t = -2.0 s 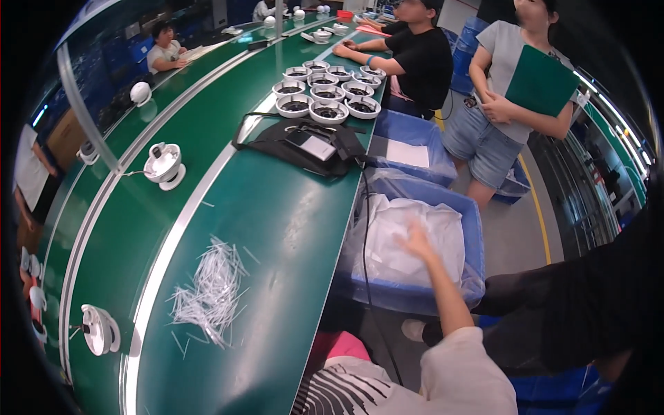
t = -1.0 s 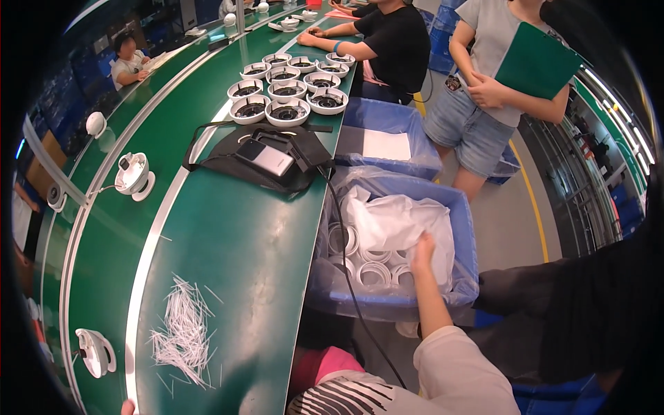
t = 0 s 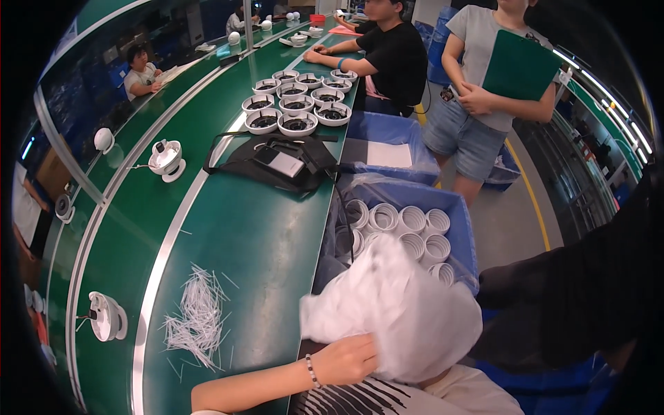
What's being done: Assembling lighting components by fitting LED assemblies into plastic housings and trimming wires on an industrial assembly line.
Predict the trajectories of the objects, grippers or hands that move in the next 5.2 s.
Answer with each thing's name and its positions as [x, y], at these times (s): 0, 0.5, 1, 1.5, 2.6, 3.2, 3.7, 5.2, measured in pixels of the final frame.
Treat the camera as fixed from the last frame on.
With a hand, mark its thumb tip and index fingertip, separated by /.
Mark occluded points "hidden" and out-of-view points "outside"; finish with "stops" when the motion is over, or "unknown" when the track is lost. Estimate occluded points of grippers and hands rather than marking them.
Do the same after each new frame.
white packing paper sheet: [394, 309] [348, 355] [334, 329] [350, 353] [399, 334] [447, 303] [512, 221] [512, 221]
stack of white plastic rings: [443, 275] [443, 275] [443, 275] [443, 275] [443, 275] [443, 275] [443, 275] [465, 279]
left hand: [371, 366]/[378, 356] [363, 401]/[374, 316] [347, 345]/[353, 326] [359, 380]/[346, 304] [380, 383]/[396, 332] [340, 359]/[331, 310] [345, 366]/[346, 322] [308, 387]/[286, 352]
right hand: [314, 314]/[320, 295] [344, 366]/[345, 353] [367, 344]/[330, 324] [365, 380]/[368, 368] [427, 330]/[416, 340] [484, 296]/[486, 287] [547, 211]/[528, 205] [433, 308]/[432, 305]

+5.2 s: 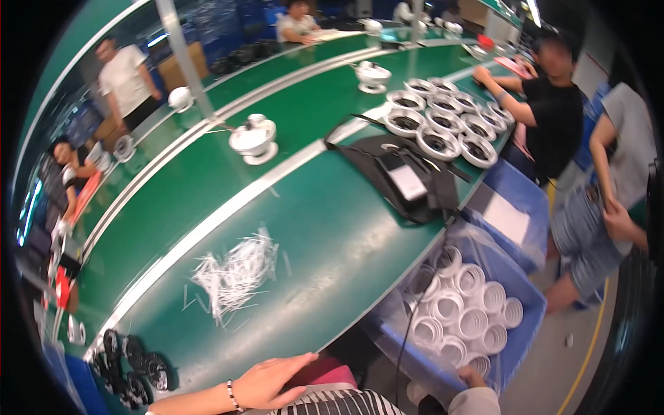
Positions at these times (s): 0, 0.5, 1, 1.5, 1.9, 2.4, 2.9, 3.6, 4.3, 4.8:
stack of white plastic rings: [477, 366] [488, 358] [348, 166] [314, 175] [318, 168] [304, 161] stops
stack of white plastic rings: [494, 339] [494, 339] [494, 339] [494, 339] [494, 339] [473, 333] [462, 345] [438, 265] [345, 199] [342, 198]
stack of white plastic rings: [510, 311] [510, 311] [510, 311] [510, 311] [510, 311] [510, 311] [510, 311] [510, 311] [510, 311] [487, 311]
left hand: [312, 387]/[319, 348] [257, 383]/[249, 349] [250, 398]/[244, 379] [249, 396]/[249, 383] [246, 395]/[247, 384] [268, 391]/[271, 385] [268, 388]/[267, 383] [277, 391]/[281, 385] [274, 389]/[280, 384] [265, 386]/[267, 381]
right hand: [434, 377]/[435, 374] [486, 357]/[494, 350] [386, 174]/[376, 162] [325, 178]/[340, 178] [329, 177]/[353, 173] [468, 345]/[476, 335] [447, 356]/[447, 356] [455, 277]/[454, 273] [356, 204]/[385, 208] [476, 320]/[488, 309]

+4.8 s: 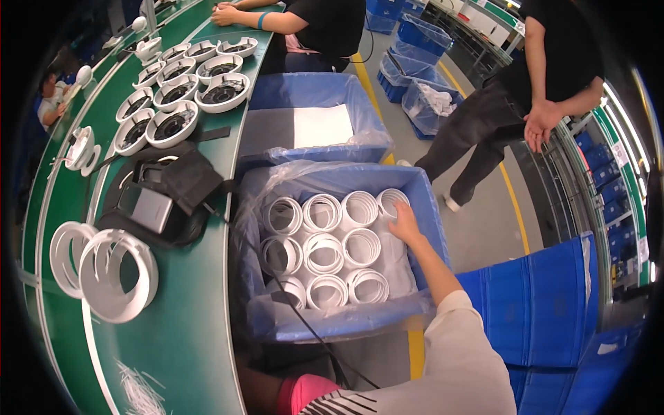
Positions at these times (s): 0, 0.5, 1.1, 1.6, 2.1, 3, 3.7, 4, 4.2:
stack of white plastic rings: [392, 204] [392, 217] [374, 196] [192, 273] [167, 283] stops
stack of white plastic rings: [367, 287] [367, 287] [367, 287] [367, 287] [367, 287] [372, 281] outside [74, 344] [93, 324]
right hand: [387, 221]/[392, 202] [379, 233]/[381, 233] [395, 202]/[402, 181] [221, 256]/[259, 220] [315, 282]/[321, 259] [355, 296]/[365, 282] [293, 414]/[270, 358] [100, 328]/[91, 315] [113, 305]/[105, 294]

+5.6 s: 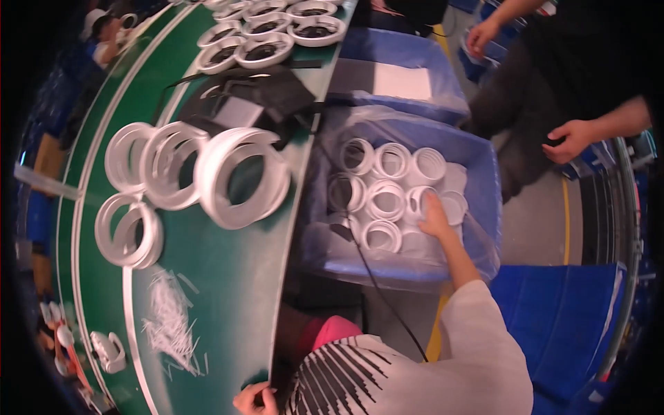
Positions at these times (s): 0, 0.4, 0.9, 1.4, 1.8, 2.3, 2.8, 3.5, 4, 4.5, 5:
stack of white plastic rings: [419, 202] [422, 202] [428, 199] [286, 301] [175, 239] [160, 252] stops
white plastic ring housing: [452, 207] [452, 207] [452, 207] [452, 207] [452, 207] [452, 207] [448, 210] [449, 212] [464, 157] [146, 252] [148, 246]
left hand: [267, 387]/[269, 384] [263, 390]/[264, 386] [267, 391]/[269, 386] [283, 385]/[285, 382] [282, 387]/[283, 383] [269, 387]/[271, 382] [265, 391]/[267, 386] [277, 389]/[278, 386] [142, 235]/[132, 215] [109, 232]/[108, 222] [161, 371]/[155, 363]
right hand: [420, 219]/[426, 192] [404, 224]/[415, 205] [420, 213]/[431, 203] [350, 285]/[336, 238] [202, 222]/[218, 199] [318, 277]/[307, 262] [438, 229]/[440, 223] [445, 229]/[445, 228] [458, 201]/[460, 195] [195, 271]/[174, 271] [292, 290]/[273, 296]

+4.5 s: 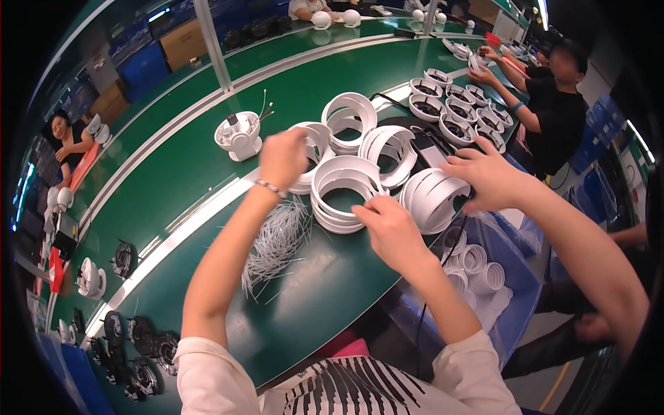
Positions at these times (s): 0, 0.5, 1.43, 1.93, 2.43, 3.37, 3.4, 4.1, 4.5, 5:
stack of white plastic rings: [489, 277] [489, 277] [489, 288] [517, 284] [413, 243] [393, 234] stops
black LED disc assembly: [123, 258] [123, 258] [123, 258] [123, 258] [123, 258] [145, 205] [140, 211] [105, 301] [90, 308] [120, 307]
white plastic ring housing: hidden hidden hidden hidden hidden [428, 227] [427, 231] [243, 332] [221, 338] [152, 294]
left hand: [303, 142]/[308, 136] [269, 262]/[286, 252] [322, 369]/[318, 368] [340, 355]/[343, 349] [216, 280]/[216, 268] [152, 204]/[153, 194] [149, 210]/[150, 199] [135, 300]/[128, 282] [140, 307]/[123, 284] [186, 325]/[171, 289]
right hand: [374, 224]/[361, 212] [418, 280]/[416, 273] [471, 296]/[477, 296] [522, 295]/[526, 286] [442, 240]/[439, 225] [405, 254]/[410, 245] [404, 252]/[407, 242] [282, 353]/[269, 351] [260, 365]/[214, 319] [175, 326]/[179, 247]

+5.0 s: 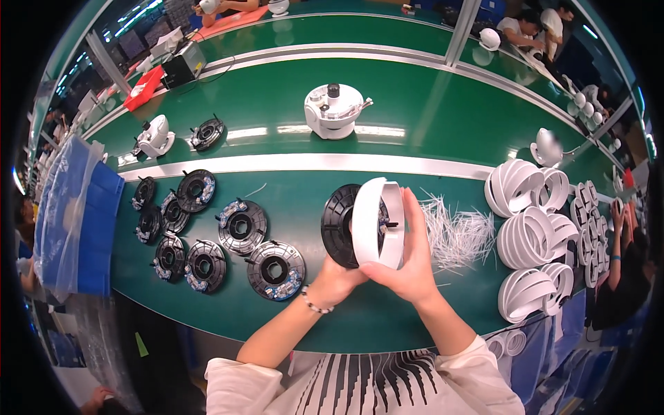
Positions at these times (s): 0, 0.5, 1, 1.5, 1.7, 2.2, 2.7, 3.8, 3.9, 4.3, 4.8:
black LED disc assembly: [351, 225] [336, 236] [349, 244] [362, 251] [372, 243] [353, 117] [381, 113] stops
white plastic ring housing: [378, 225] [347, 232] [349, 246] [360, 253] [369, 243] [356, 115] [381, 115] stops
black LED disc assembly: [207, 134] [207, 134] [207, 134] [207, 134] [207, 134] [207, 134] [275, 118] [335, 207] [330, 202] [341, 207] [354, 241]
white plastic ring housing: hidden hidden hidden hidden hidden [536, 299] [552, 315] [357, 286] [363, 280] [404, 235] [362, 243]
left hand: [363, 269]/[354, 215] [304, 211]/[345, 202] [298, 211]/[363, 206] [335, 251]/[367, 225] [341, 233]/[364, 208] [323, 107]/[328, 109] [271, 118]/[268, 106] [317, 213]/[311, 185] [312, 212]/[310, 187] [322, 219]/[326, 188] [310, 214]/[360, 214]
right hand: [362, 269]/[414, 191] [345, 285]/[380, 179] [359, 290]/[364, 200] [349, 293]/[391, 207] [353, 286]/[401, 211] [534, 302]/[545, 299] [542, 317]/[541, 309] [360, 318]/[355, 256] [360, 310]/[377, 242] [431, 248]/[406, 212] [339, 285]/[405, 205]

